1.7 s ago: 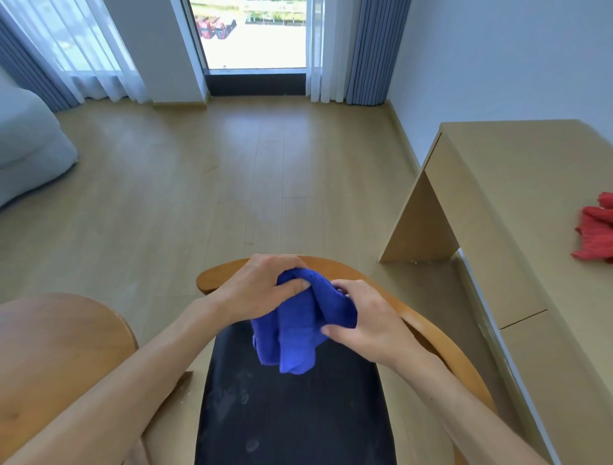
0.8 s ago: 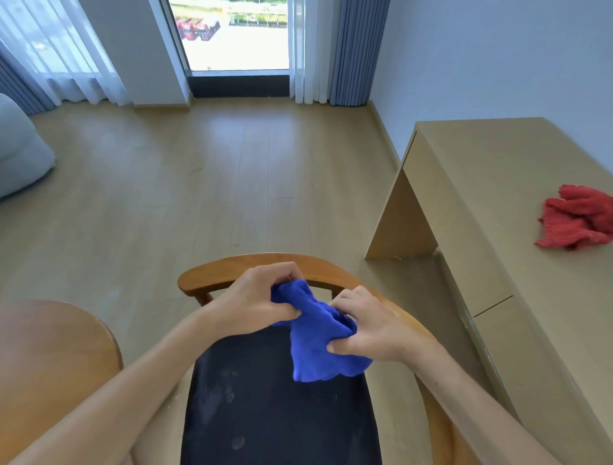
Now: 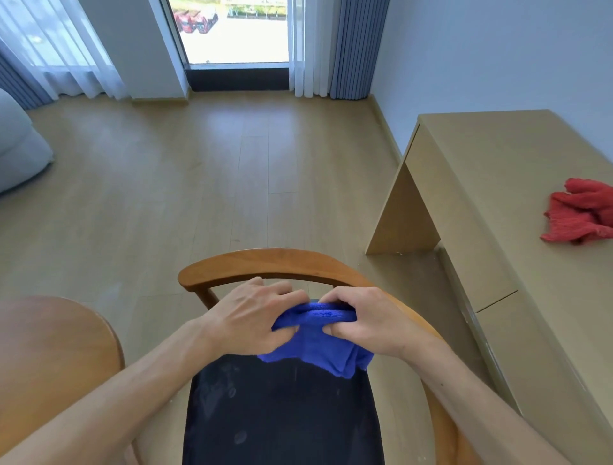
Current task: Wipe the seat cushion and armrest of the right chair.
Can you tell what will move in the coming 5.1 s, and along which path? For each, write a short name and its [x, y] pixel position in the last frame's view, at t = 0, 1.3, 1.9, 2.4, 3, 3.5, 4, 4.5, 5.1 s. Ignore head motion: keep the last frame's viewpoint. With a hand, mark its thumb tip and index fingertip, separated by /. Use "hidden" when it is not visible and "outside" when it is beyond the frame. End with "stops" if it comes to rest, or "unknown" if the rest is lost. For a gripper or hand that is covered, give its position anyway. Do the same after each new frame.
blue cleaning cloth: [314, 337] [312, 318] [296, 354] [267, 376] [266, 374] [241, 396] [214, 363] outside outside
left hand: [301, 323]/[306, 311] [312, 306]/[311, 275] [220, 358]/[219, 347] [244, 379]/[245, 360] [275, 387]/[283, 368] [248, 409]/[255, 388] [220, 367]/[223, 347] outside outside
right hand: [325, 323]/[313, 310] [312, 304]/[320, 262] [315, 353]/[302, 340] [295, 378]/[292, 376] [322, 363]/[322, 342] stops

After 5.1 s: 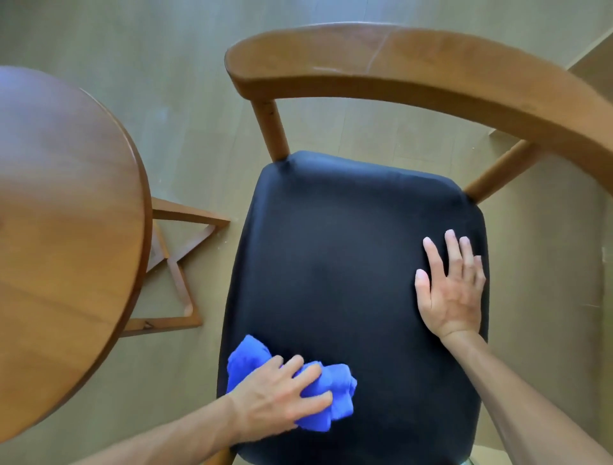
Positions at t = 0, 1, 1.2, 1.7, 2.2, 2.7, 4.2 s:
blue cleaning cloth: [292, 383] [352, 362] [349, 354] [339, 298] [349, 331] [277, 434] [420, 368]
left hand: [294, 409]/[310, 402] [305, 266]/[305, 237] [278, 286]/[288, 260] [273, 281]/[287, 250] [272, 282]/[287, 251] [271, 281]/[286, 251] [307, 313]/[290, 250]
right hand: [424, 268]/[434, 238] [393, 282]/[393, 253] [337, 406]/[309, 375] [331, 317]/[317, 278] [344, 321]/[328, 319] [286, 456]/[247, 458] [439, 393]/[404, 363]

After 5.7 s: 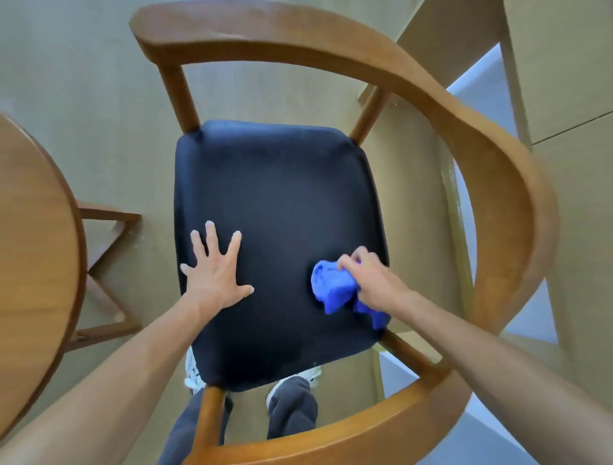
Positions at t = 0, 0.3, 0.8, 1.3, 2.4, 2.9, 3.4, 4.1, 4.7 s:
blue cleaning cloth: [345, 290] [315, 306] [336, 339] [266, 327] [324, 281] [312, 205] [214, 171] [267, 235] [304, 325]
left hand: [252, 285]/[235, 229] [250, 298]/[237, 236] [248, 298]/[236, 237] [250, 297]/[236, 236] [258, 262]/[241, 221] [257, 255]/[241, 223] stops
right hand: [369, 284]/[345, 266] [333, 334]/[311, 306] [351, 364]/[350, 368] [274, 323]/[267, 338] [353, 292]/[323, 262] [326, 206]/[313, 182] [224, 188]/[204, 165] [280, 257]/[267, 225] [319, 327]/[304, 317]

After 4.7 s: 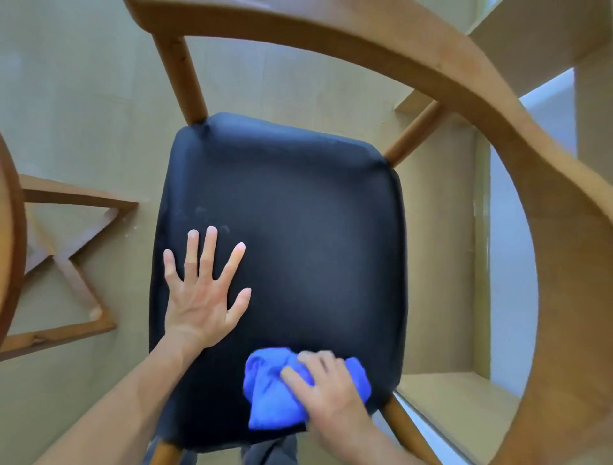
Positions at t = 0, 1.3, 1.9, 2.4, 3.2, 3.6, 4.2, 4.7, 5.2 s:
blue cleaning cloth: [292, 385] [290, 266] [221, 269] [226, 317] [213, 370] [218, 222] [183, 234] [191, 424] [253, 325]
left hand: [245, 287]/[235, 246] [238, 286]/[234, 245] [151, 274]/[149, 240] [248, 354]/[257, 303] [222, 383]/[230, 361] [230, 226]/[226, 198] [193, 234]/[185, 202] [190, 463]/[207, 413] [268, 331]/[264, 295]
right hand: [311, 391]/[293, 375] [300, 295]/[291, 260] [243, 287]/[224, 260] [323, 250]/[336, 223] [325, 246]/[340, 216] [326, 245]/[340, 215] [325, 246]/[339, 216] [323, 250]/[335, 222] [333, 337]/[330, 283]

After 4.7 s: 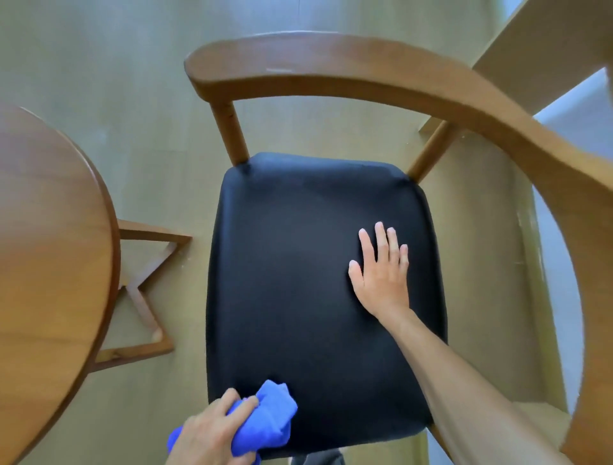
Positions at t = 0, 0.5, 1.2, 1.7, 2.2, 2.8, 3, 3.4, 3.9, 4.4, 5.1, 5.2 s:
blue cleaning cloth: [244, 425] [295, 328] hidden hidden hidden hidden hidden hidden hidden hidden hidden hidden
left hand: [245, 461]/[257, 416] [308, 333]/[303, 301] unknown
right hand: [355, 263]/[365, 238] [368, 337]/[361, 287] outside unknown

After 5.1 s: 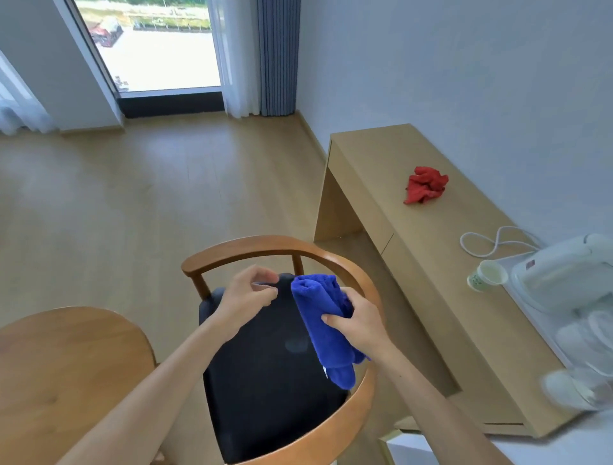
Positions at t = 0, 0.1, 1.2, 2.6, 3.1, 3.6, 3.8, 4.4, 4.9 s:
blue cleaning cloth: [326, 326] [359, 312] [352, 384] [330, 417] [365, 347] [372, 314] [378, 309] [385, 292] [386, 337]
left hand: [276, 291]/[278, 278] [271, 294]/[274, 284] [321, 354]/[320, 346] [307, 420]/[302, 408] [307, 424]/[302, 412] [356, 301]/[352, 287] [365, 273]/[358, 258] [362, 272]/[355, 259] [366, 270]/[359, 256]
right hand: [321, 312]/[327, 294] [353, 298]/[359, 282] [349, 405]/[355, 377] [326, 430]/[337, 416] [364, 363]/[376, 337] [371, 329]/[387, 306] [373, 300]/[390, 302] [382, 275]/[383, 286] [384, 335]/[389, 321]

